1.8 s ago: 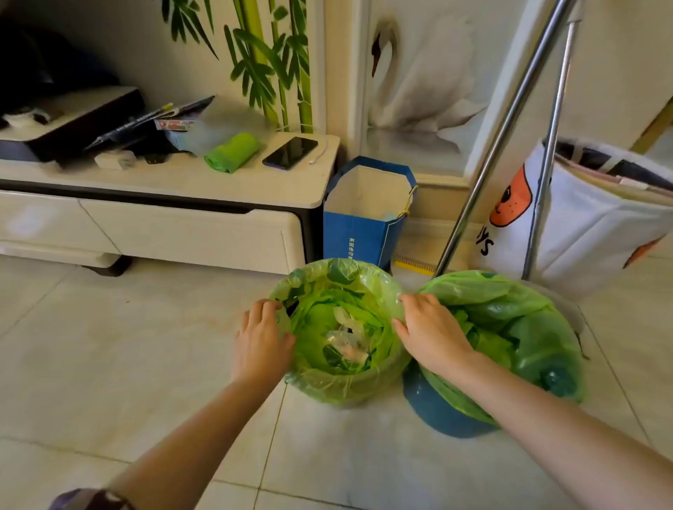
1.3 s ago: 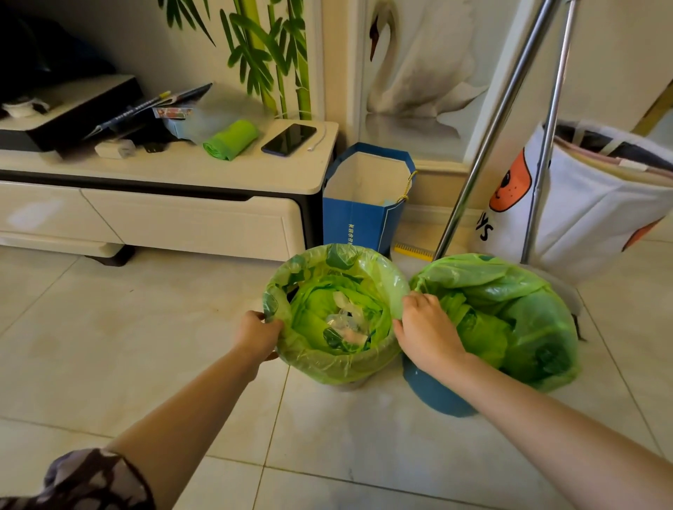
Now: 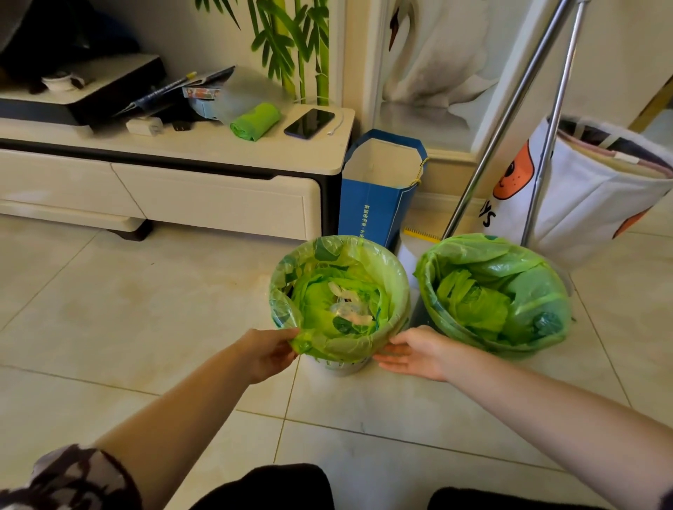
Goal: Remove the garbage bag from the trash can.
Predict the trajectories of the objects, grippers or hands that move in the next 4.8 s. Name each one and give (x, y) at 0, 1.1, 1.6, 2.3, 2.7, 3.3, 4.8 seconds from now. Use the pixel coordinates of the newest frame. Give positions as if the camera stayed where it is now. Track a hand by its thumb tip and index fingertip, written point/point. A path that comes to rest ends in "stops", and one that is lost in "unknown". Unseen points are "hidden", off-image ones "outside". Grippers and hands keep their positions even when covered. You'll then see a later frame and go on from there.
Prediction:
left hand: (302, 333)/(299, 342) (311, 334)/(313, 332) (307, 326)/(310, 332) (291, 320)/(294, 325) (280, 284)/(281, 287) (263, 271)/(267, 263) (285, 225)/(291, 236)
right hand: (393, 347)/(384, 339) (371, 345)/(372, 357) (337, 347)/(344, 326) (362, 249)/(361, 253) (381, 269)/(387, 280) (407, 273)/(402, 274) (394, 236)/(385, 238)

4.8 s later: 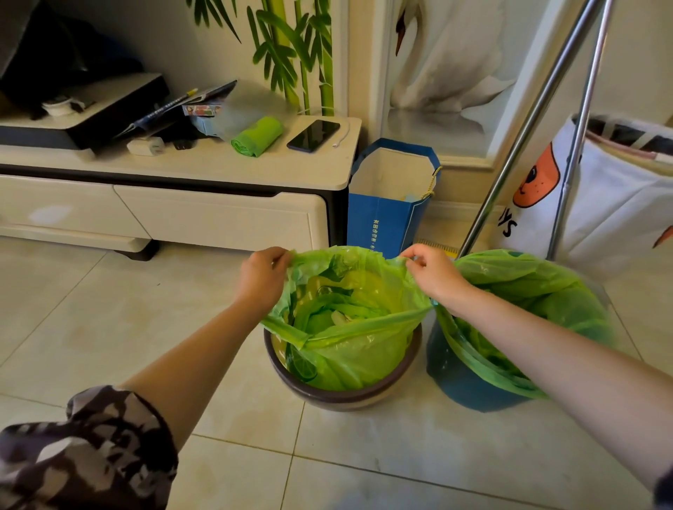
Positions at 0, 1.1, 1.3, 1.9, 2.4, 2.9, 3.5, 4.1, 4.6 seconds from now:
green plastic garbage bag: (346, 319) (335, 335) (334, 318) (348, 390) hidden outside (350, 432) outside (329, 491)
left hand: (286, 250)/(293, 260) (250, 305)/(272, 295) (238, 264)/(257, 254) (190, 161)/(219, 147) (193, 152)/(246, 132) (275, 332)/(300, 339) (247, 297)/(263, 300) (177, 297)/(211, 289) (222, 353)/(241, 359)
right hand: (407, 258)/(397, 259) (406, 295)/(394, 293) (434, 256)/(415, 249) (515, 157)/(471, 147) outside (505, 343)/(519, 378) (469, 279)/(434, 284) (509, 299)/(513, 311) (449, 369)/(441, 393)

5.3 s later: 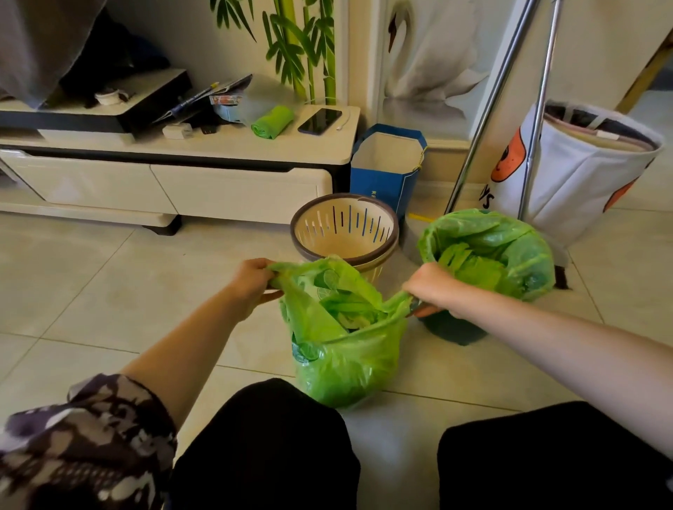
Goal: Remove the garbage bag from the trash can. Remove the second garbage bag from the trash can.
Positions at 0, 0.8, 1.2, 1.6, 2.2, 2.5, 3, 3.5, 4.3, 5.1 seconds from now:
green plastic garbage bag: (343, 331) (333, 331) (337, 330) (370, 341) stops
green plastic garbage bag: (487, 257) (487, 257) (487, 257) (487, 257) (487, 257) (492, 257) (501, 251) (503, 253) (488, 254) (509, 273)
left hand: (271, 279)/(284, 274) (273, 293)/(274, 289) (277, 271)/(269, 256) (352, 244)/(355, 244) (429, 276)/(432, 280) (437, 271)/(442, 273) (443, 257)/(443, 256) (437, 265)/(437, 267) (435, 248)/(431, 252) (430, 259)/(420, 249)
right hand: (404, 292)/(405, 297) (382, 308)/(378, 311) (405, 300)/(402, 306) (462, 268)/(458, 274) (541, 284)/(541, 287) (536, 290)/(533, 292) (541, 273)/(546, 272) (549, 263)/(537, 263) (512, 231)/(518, 232) (566, 279)/(556, 258)

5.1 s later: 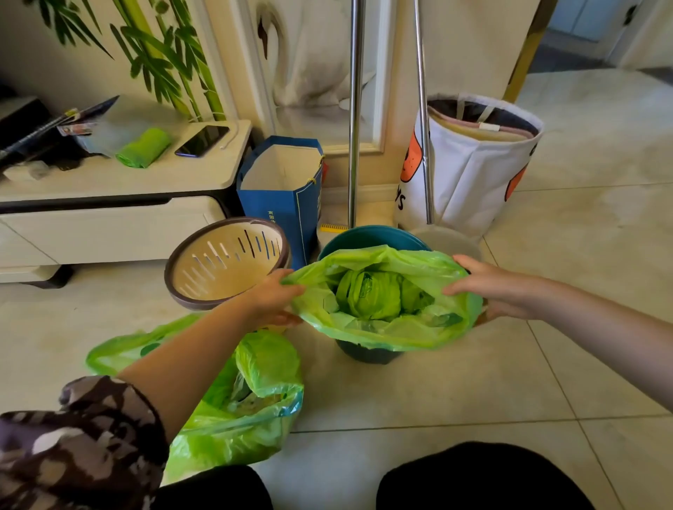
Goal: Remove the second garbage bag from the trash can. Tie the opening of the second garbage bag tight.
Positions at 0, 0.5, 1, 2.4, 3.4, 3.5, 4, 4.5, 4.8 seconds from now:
green plastic garbage bag: (384, 298) (377, 272) (384, 223) (378, 403) (381, 401) (383, 409) (391, 435) (377, 423) (370, 419)
left hand: (303, 291)/(298, 279) (312, 249)/(326, 246) (292, 146)/(306, 137) (278, 347)/(288, 348) (295, 338)/(300, 312) (325, 348)/(327, 324) (349, 365)/(345, 362) (349, 331)/(346, 333) (339, 329)/(340, 330)
right hand: (442, 296)/(433, 271) (432, 218)/(425, 217) (466, 100)/(453, 83) (456, 310)/(433, 309) (461, 323)/(456, 314) (458, 326)/(453, 331) (399, 365)/(394, 366) (373, 476)/(363, 434) (375, 433)/(357, 430)

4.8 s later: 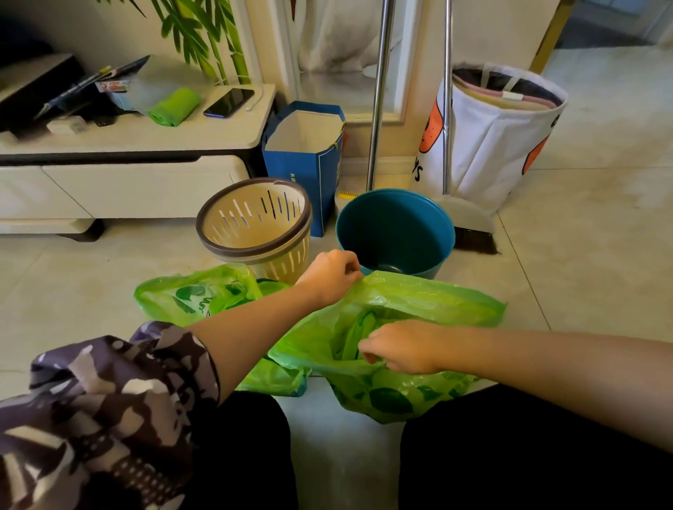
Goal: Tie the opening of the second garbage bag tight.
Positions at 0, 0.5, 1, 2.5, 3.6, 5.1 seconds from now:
green plastic garbage bag: (384, 345) (381, 325) (384, 328) (387, 322) (406, 333) (380, 345)
left hand: (359, 272)/(359, 274) (338, 251)/(332, 255) (344, 244)/(346, 250) (389, 201)/(390, 199) (450, 280)/(446, 257) (391, 300)/(391, 303)
right hand: (387, 361)/(371, 358) (393, 312)/(382, 313) (396, 326)/(401, 322) (400, 211)/(391, 190) (394, 206)/(394, 225) (403, 209)/(409, 207)

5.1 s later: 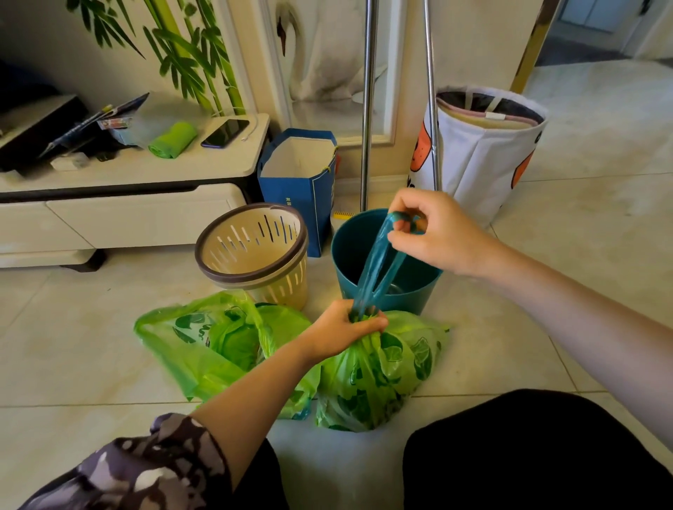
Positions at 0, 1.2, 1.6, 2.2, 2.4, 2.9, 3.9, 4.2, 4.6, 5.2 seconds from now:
left hand: (386, 321)/(386, 324) (366, 280)/(377, 290) (376, 303)/(379, 317) (400, 301)/(400, 333) (377, 285)/(394, 309) (371, 290)/(379, 299) (363, 304)/(357, 302) (368, 302)/(360, 299) (372, 309)/(362, 301) (377, 315)/(369, 308)
right hand: (391, 234)/(397, 232) (402, 272)/(398, 284) (386, 289)/(379, 289) (371, 251)/(378, 279) (390, 276)/(402, 306) (410, 312)/(420, 344) (376, 306)/(372, 314) (374, 307)/(368, 306) (375, 302)/(372, 305) (405, 285)/(396, 277)

